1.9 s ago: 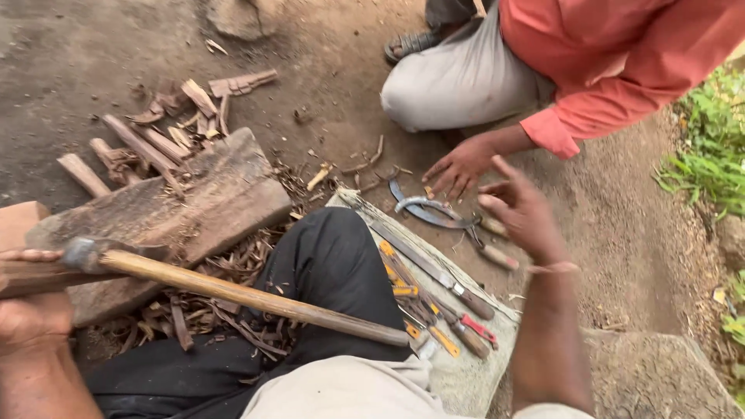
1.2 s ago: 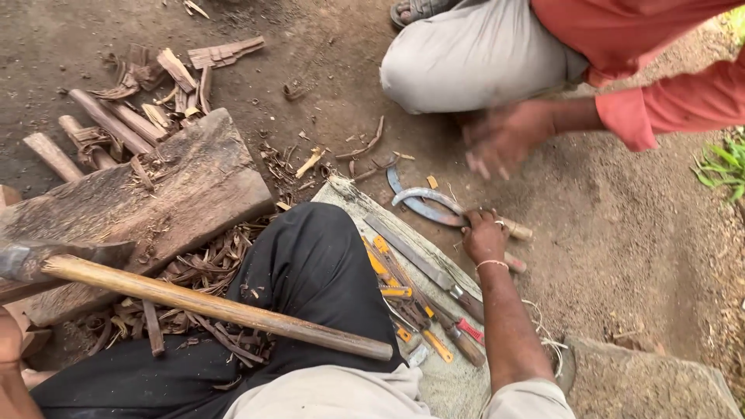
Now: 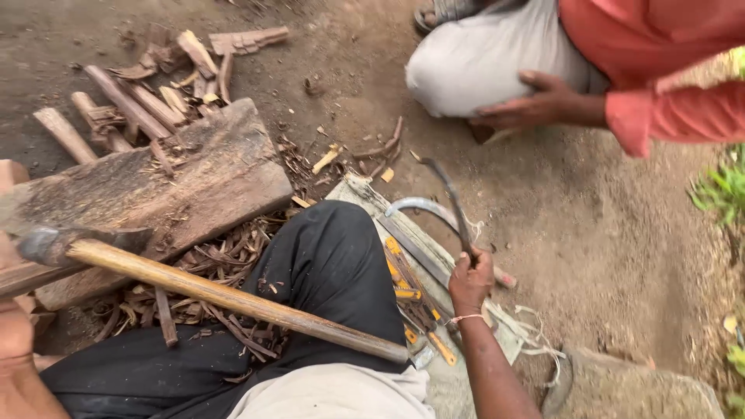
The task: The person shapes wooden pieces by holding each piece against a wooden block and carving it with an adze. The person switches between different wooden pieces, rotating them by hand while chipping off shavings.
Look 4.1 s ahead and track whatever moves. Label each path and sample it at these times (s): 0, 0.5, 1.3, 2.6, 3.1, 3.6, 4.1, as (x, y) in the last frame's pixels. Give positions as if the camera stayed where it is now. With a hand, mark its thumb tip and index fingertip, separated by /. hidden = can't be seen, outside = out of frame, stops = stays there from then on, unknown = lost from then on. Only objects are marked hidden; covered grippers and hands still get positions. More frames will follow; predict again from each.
adze with long wooden handle: (192, 286) (192, 286) (192, 286) (182, 261) (103, 281) stops
dark brown tapered wooden piece: (29, 277) (25, 270) (26, 256) (60, 227) (39, 228) (14, 238) (31, 248)
sickle with yellowish handle: (459, 215) (414, 180) (432, 213) (405, 200) stops
left hand: outside/(9, 289) outside outside outside/(32, 188) outside outside outside
right hand: (466, 254)/(470, 253) (412, 219)/(417, 213) (451, 274)/(460, 241) (262, 311)/(235, 252) (214, 322)/(164, 283) (263, 93)/(319, 10) (246, 201)/(242, 154)

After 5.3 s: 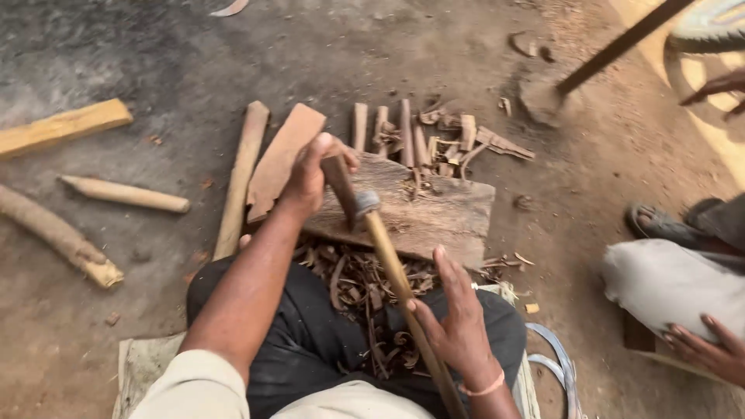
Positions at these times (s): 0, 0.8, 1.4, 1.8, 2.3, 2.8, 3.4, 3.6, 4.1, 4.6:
adze with long wooden handle: (393, 268) (393, 268) (393, 268) (405, 271) (404, 277) (409, 250) (411, 228) (466, 202) (403, 229) (403, 246)
dark brown tapered wooden piece: (341, 189) (359, 203) (337, 179) (336, 177) (333, 177) (346, 188) (351, 192) (347, 191) (345, 198) (352, 194)
left hand: (322, 140)/(342, 155) (348, 150)/(367, 164) (316, 127)/(343, 142) (315, 125)/(341, 141) (301, 122)/(337, 139) (334, 141)/(359, 156) (344, 145)/(365, 161) (338, 144)/(361, 162) (337, 151)/(362, 165) (343, 152)/(366, 166)
right hand: (414, 299)/(446, 247) (626, 258)/(675, 212) (398, 314)/(420, 254) (404, 309)/(427, 251) (632, 235)/(594, 218) (423, 308)/(424, 243) (427, 287)/(437, 216) (447, 285)/(475, 217) (416, 288)/(426, 217) (419, 302)/(419, 235)

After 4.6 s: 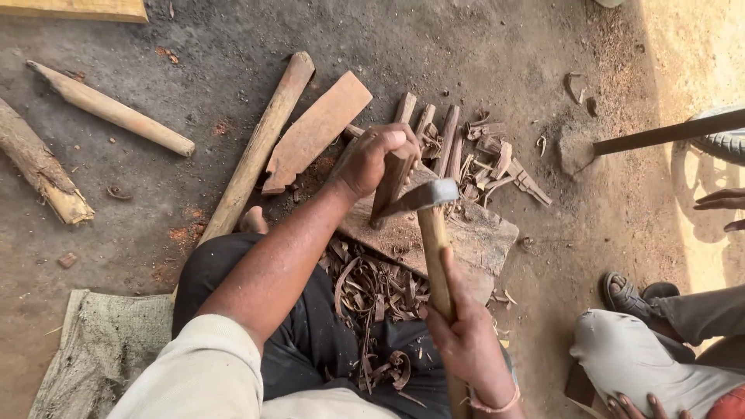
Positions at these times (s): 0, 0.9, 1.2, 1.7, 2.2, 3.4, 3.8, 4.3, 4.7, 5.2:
adze with long wooden handle: (438, 258) (460, 259) (530, 255) (491, 260) (483, 264) (500, 242) (449, 255) (449, 256) (574, 284) (530, 275)
left hand: (401, 137)/(413, 158) (395, 133)/(410, 152) (396, 133)/(409, 149) (388, 125)/(402, 144) (394, 126)/(402, 140) (403, 146)/(405, 163) (406, 150)/(408, 166) (406, 144)/(408, 162) (403, 147)/(402, 166) (399, 146)/(399, 165)
right hand: (430, 315)/(452, 249) (433, 309)/(468, 255) (474, 321)/(534, 265) (459, 326)/(507, 270) (450, 325)/(491, 273) (466, 303)/(525, 242) (437, 304)/(467, 241) (449, 305)/(488, 245) (483, 307)/(537, 257) (471, 320)/(531, 268)

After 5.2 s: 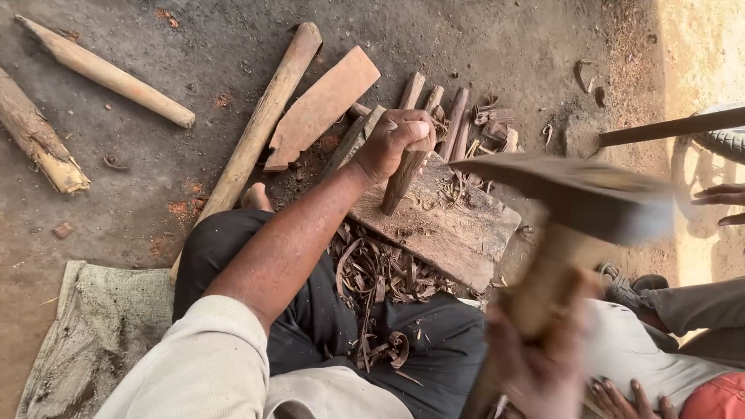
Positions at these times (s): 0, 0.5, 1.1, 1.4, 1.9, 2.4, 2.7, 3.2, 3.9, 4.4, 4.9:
adze with long wooden handle: (553, 274) (533, 262) (438, 260) (544, 273) (533, 269) (432, 272) (437, 276) (437, 276) (483, 240) (477, 243) (449, 247)
dark brown tapered wooden piece: (403, 176) (405, 166) (409, 162) (409, 168) (410, 165) (399, 162) (404, 156) (411, 164) (407, 173) (407, 174) (401, 181)
left hand: (423, 129)/(420, 149) (423, 116)/(420, 137) (422, 109)/(418, 131) (428, 123)/(424, 134) (426, 118)/(427, 128) (399, 83)/(418, 113) (414, 96)/(427, 121) (426, 107)/(441, 136) (434, 125)/(440, 144) (433, 126)/(433, 148) (426, 131)/(428, 151)
right hand: (487, 314)/(558, 267) (474, 305)/(528, 258) (434, 296)/(457, 250) (486, 314)/(549, 269) (483, 313)/(541, 266) (409, 296)/(452, 246) (570, 299)/(582, 274) (453, 324)/(491, 275) (466, 292)/(523, 230) (457, 292)/(506, 226) (458, 285)/(460, 246)

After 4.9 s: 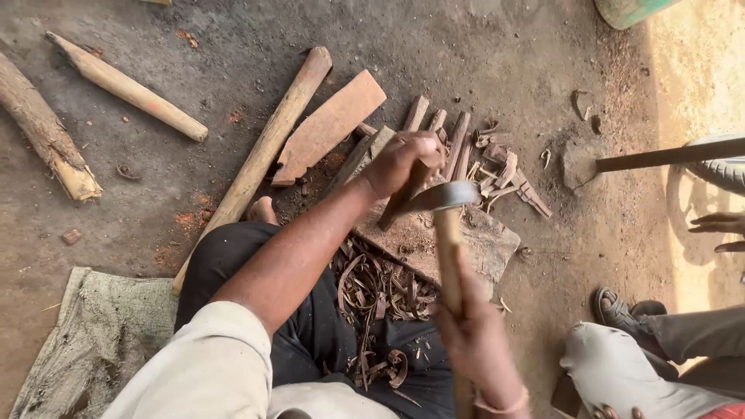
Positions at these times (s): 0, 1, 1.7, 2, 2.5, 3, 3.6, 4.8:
adze with long wooden handle: (451, 258) (492, 254) (490, 253) (526, 261) (534, 268) (426, 263) (503, 260) (461, 262)
dark brown tapered wooden piece: (405, 192) (409, 186) (407, 186) (410, 181) (400, 173) (416, 170) (407, 180) (414, 184)
left hand: (431, 144)/(432, 164) (438, 136)/(443, 157) (432, 135)/(439, 157) (435, 133)/(438, 155) (420, 119)/(430, 142) (430, 121)/(440, 143) (436, 136)/(435, 152) (433, 132)/(439, 148)
right hand: (458, 296)/(461, 257) (468, 312)/(512, 254) (471, 308)/(520, 249) (473, 311)/(509, 256) (473, 317)/(520, 261) (418, 305)/(442, 254) (460, 305)/(508, 253) (439, 304)/(477, 246)

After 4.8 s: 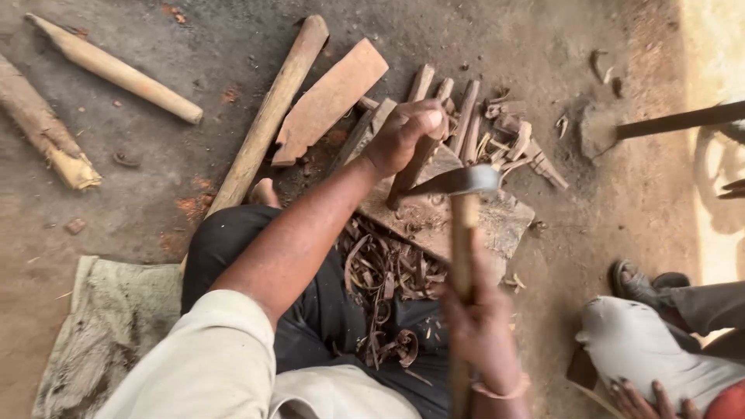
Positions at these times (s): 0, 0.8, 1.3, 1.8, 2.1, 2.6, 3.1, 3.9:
adze with long wooden handle: (464, 247) (526, 258) (484, 256) (467, 254) (505, 255) (508, 256) (539, 254) (441, 250)
dark brown tapered wooden piece: (412, 169) (403, 156) (405, 159) (410, 162) (410, 158) (409, 151) (406, 153) (410, 159)
left hand: (428, 112)/(436, 129) (412, 100)/(430, 122) (419, 97)/(430, 112) (428, 107)/(438, 120) (427, 94)/(429, 106) (441, 109)/(414, 109) (422, 87)/(432, 111) (441, 100)/(441, 105)
right hand: (444, 291)/(480, 230) (474, 303)/(497, 277) (456, 297)/(503, 242) (449, 297)/(473, 247) (469, 298)/(512, 248) (468, 299)/(515, 247) (488, 306)/(554, 255) (433, 285)/(458, 229)

